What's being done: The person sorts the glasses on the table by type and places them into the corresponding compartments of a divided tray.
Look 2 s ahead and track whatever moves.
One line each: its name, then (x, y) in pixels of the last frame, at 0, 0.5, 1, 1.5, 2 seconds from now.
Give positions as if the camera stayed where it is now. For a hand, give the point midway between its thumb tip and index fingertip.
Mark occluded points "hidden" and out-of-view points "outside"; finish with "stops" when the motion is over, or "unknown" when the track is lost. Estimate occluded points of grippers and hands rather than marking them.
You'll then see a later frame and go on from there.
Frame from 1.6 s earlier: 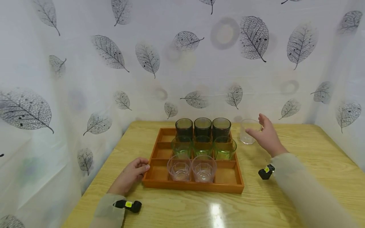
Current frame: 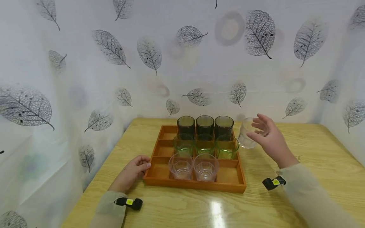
clear glass: (250, 133) (250, 139) (236, 161) (232, 167) (231, 170)
right hand: (254, 123) (251, 130) (234, 155) (229, 164) (228, 166)

